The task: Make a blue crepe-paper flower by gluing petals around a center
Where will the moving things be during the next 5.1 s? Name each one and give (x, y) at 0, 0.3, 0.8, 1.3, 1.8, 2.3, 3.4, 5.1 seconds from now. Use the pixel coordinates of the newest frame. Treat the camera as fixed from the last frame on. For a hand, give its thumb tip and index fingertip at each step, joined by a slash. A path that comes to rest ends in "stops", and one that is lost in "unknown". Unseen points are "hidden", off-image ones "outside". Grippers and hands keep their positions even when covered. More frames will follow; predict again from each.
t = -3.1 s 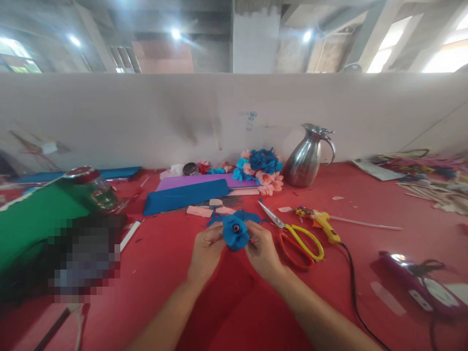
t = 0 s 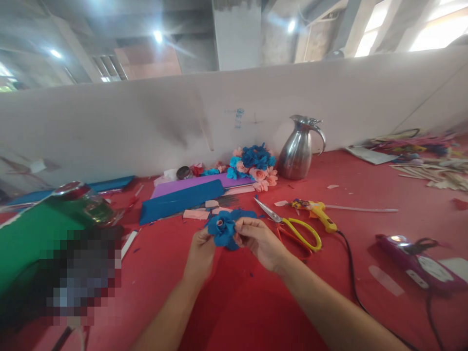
blue crepe-paper flower: (222, 227) (224, 229) (229, 221) (227, 222) (227, 224) (219, 224) (221, 225) hidden
left hand: (226, 232)/(227, 236) (228, 235)/(227, 241) (224, 228)/(225, 224) (228, 230)/(229, 229) (224, 230)/(227, 229) (222, 228)/(228, 226) (221, 228)/(225, 234) unknown
right hand: (236, 226)/(239, 235) (237, 222)/(241, 232) (246, 216)/(248, 229) (238, 226)/(234, 224) (228, 242)/(221, 240) (242, 224)/(239, 232) (226, 238)/(235, 234) (204, 276)/(210, 276)

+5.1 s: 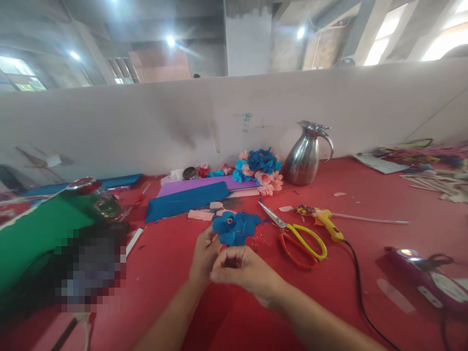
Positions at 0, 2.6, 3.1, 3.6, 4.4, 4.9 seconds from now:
blue crepe-paper flower: hidden (227, 222) (225, 223) (219, 220) (220, 220) (217, 235)

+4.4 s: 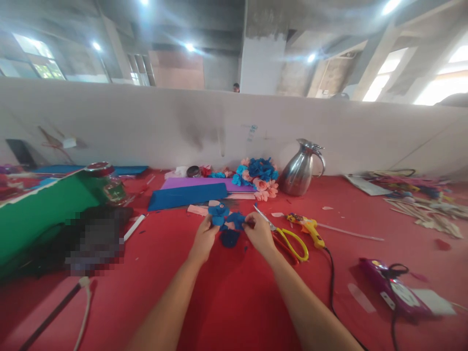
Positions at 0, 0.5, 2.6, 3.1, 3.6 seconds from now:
blue crepe-paper flower: (218, 214) (214, 227) (211, 229) (215, 230) hidden
blue crepe-paper petal: (237, 221) (235, 222) (217, 257) (219, 261) hidden
yellow hot glue gun: (310, 228) (310, 228) hidden (293, 221) (261, 256)
left hand: (223, 221)/(224, 218) (232, 226)/(228, 221) (219, 248)/(216, 239) (220, 251)/(216, 244) unknown
right hand: (244, 226)/(243, 223) (236, 232)/(233, 218) unknown

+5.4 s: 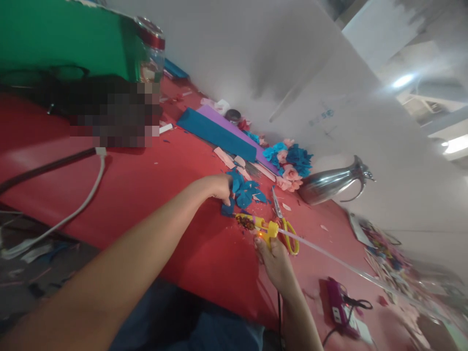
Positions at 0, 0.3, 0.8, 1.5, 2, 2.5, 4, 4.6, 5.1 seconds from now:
blue crepe-paper flower: (236, 182) (237, 182) (237, 173) (247, 172) (264, 168) (265, 178) stops
blue crepe-paper petal: (227, 209) (227, 208) (239, 199) (257, 188) (277, 185) (280, 186) (278, 183) (269, 185) (268, 186)
yellow hot glue gun: (265, 229) (269, 229) (308, 224) (306, 228) stops
left hand: (229, 205)/(233, 202) (228, 206)/(232, 201) (241, 193)/(244, 185) (249, 185)/(248, 180) (270, 182)/(261, 187) (270, 191)/(262, 195) (265, 189)/(261, 195) (264, 190)/(258, 196) (263, 193)/(261, 197)
right hand: (256, 237)/(259, 249) (262, 233)/(262, 245) (308, 219)/(306, 232) (263, 190)/(257, 188) (290, 185)/(279, 186) (291, 185)/(280, 184) (278, 191)/(281, 187) (276, 187)/(274, 186) (274, 189)/(270, 187)

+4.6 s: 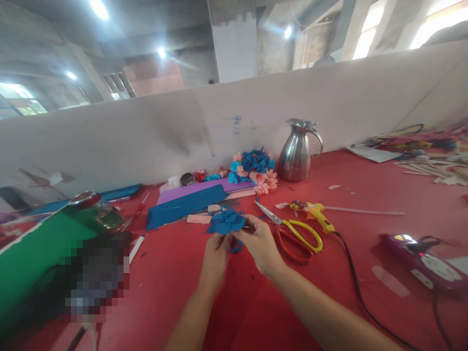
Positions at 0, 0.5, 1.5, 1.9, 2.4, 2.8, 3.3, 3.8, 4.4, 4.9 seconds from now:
blue crepe-paper flower: (226, 221) (226, 221) (223, 220) (221, 220) (224, 219) (227, 219) (228, 219) (222, 226) (222, 228) (215, 222)
left hand: (234, 231)/(238, 237) (236, 234)/(239, 236) (236, 230)/(239, 241) (233, 231)/(234, 238) (234, 231)/(235, 242) (234, 230)/(232, 224) (231, 230)/(231, 224) (227, 230)/(225, 228) (225, 231)/(223, 227) (218, 226)/(217, 223)
right hand: (232, 228)/(234, 224) (232, 230)/(229, 231) (230, 228)/(233, 236) (231, 225)/(234, 238) (230, 227)/(234, 238) (231, 229)/(231, 229) (231, 230)/(234, 236) (239, 222)/(235, 228) (237, 223)/(236, 225) (250, 214)/(248, 218)

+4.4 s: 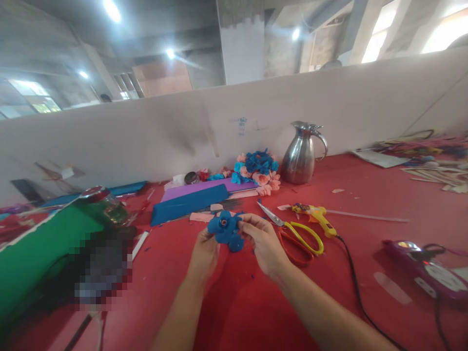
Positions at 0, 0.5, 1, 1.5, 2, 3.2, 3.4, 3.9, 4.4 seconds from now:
blue crepe-paper flower: (224, 226) (218, 220) (207, 221) (210, 220) (216, 222) (220, 224) (219, 223) (215, 226) (223, 223)
scissors with yellow and red handles: (289, 228) (289, 228) (286, 228) (276, 240) (251, 266) (263, 270) (269, 269) (283, 231) (283, 231)
left hand: (227, 229)/(225, 225) (220, 224)/(219, 221) (215, 228)/(208, 220) (214, 226)/(208, 218) (220, 228)/(216, 220) (222, 231)/(216, 234) (222, 231)/(213, 235) (225, 231)/(217, 228) (232, 231)/(227, 221)
right hand: (239, 222)/(238, 224) (252, 214)/(250, 217) (293, 244)/(285, 232) (270, 268)/(270, 238) (255, 293)/(247, 265) (262, 281)/(256, 265) (268, 277)/(268, 259) (287, 237)/(282, 228) (234, 230)/(235, 227)

